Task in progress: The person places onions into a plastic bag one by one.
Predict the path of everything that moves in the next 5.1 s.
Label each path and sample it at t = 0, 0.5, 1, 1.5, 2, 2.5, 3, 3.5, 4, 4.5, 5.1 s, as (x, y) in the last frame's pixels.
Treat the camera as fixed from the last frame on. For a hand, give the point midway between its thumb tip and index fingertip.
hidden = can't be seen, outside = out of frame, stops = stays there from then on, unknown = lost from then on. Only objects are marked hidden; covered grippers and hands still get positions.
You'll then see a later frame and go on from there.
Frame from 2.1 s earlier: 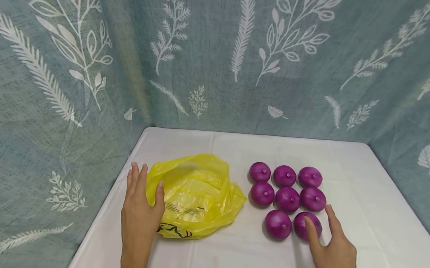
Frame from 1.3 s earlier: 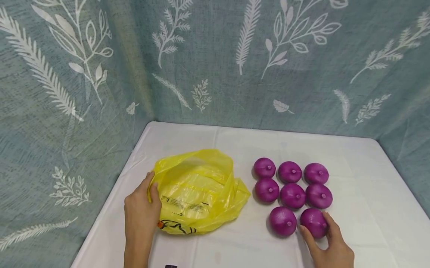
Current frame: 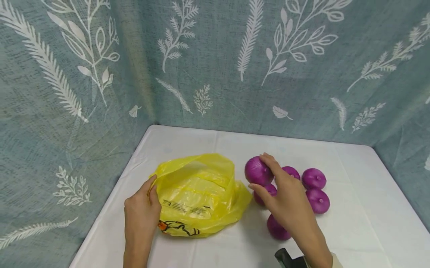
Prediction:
yellow plastic bag: (199, 195) (194, 196) (194, 199) (191, 204) (188, 205) (188, 204) (195, 198) (199, 197) stops
purple onion: (259, 171) (214, 170) (192, 176) (182, 176) stops
right hand: (245, 170) (203, 168) (183, 175) (174, 174) (172, 175) (174, 175) (192, 169) (224, 170) (273, 189) (291, 214) (291, 224)

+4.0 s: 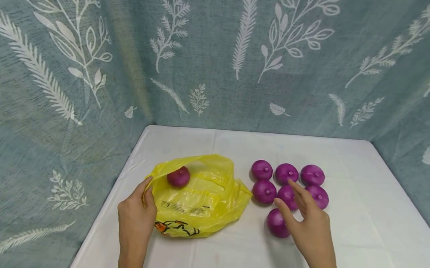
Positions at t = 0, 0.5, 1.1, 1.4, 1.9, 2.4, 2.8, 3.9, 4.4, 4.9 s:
purple onion: (277, 223) (277, 223) (277, 223) (277, 223) (280, 221) (275, 222) (268, 211) (218, 171) (206, 173) (202, 174)
right hand: (271, 188) (289, 213) (290, 223) (278, 220) (269, 220) (264, 219) (257, 209) (210, 170) (198, 172) (194, 173)

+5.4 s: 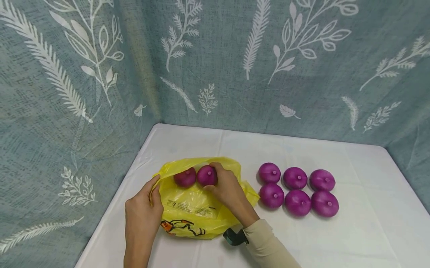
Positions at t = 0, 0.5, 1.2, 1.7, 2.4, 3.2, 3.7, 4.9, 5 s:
right hand: (200, 173) (198, 173) (201, 174) (217, 169) (286, 172) (356, 212) (330, 206) (315, 195) (315, 195)

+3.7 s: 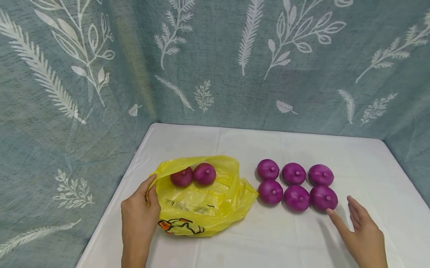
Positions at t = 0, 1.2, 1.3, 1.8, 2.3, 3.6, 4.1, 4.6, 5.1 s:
purple onion: (323, 198) (323, 196) (323, 196) (328, 196) (316, 177) (225, 172) stops
right hand: (328, 200) (314, 190) (313, 190) (317, 190) (302, 171) (213, 170) (213, 172) (213, 171) (217, 169)

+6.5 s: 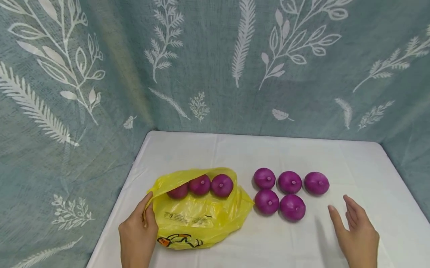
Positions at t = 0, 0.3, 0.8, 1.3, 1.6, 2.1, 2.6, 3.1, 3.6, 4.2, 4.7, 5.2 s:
yellow plastic bag: (199, 207) (198, 207) (196, 209) (197, 208) (197, 208) (197, 208) (197, 208) (197, 208) (198, 208) (197, 209) (193, 220) (190, 225)
purple onion: (316, 183) (316, 183) (316, 183) (316, 183) (316, 183) (314, 182) (315, 181) (314, 172) (271, 171) (217, 188) (193, 201) (178, 201)
right hand: (326, 196) (323, 186) (320, 193) (313, 191) (308, 184) (304, 178) (304, 178) (302, 169) (259, 172) (204, 187) (180, 198) (167, 201)

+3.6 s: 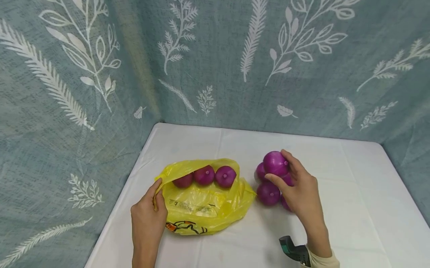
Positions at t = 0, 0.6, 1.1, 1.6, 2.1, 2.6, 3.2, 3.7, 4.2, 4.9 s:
yellow plastic bag: (204, 197) (203, 198) (199, 208) (196, 213) (196, 215) (195, 218) (194, 219) (200, 200) (203, 198) (204, 197)
purple onion: (275, 164) (223, 178) (199, 189) (185, 190) (179, 193) (175, 196) stops
right hand: (264, 164) (211, 177) (188, 187) (175, 189) (168, 192) (165, 196) (168, 196) (198, 186) (255, 176) (300, 205)

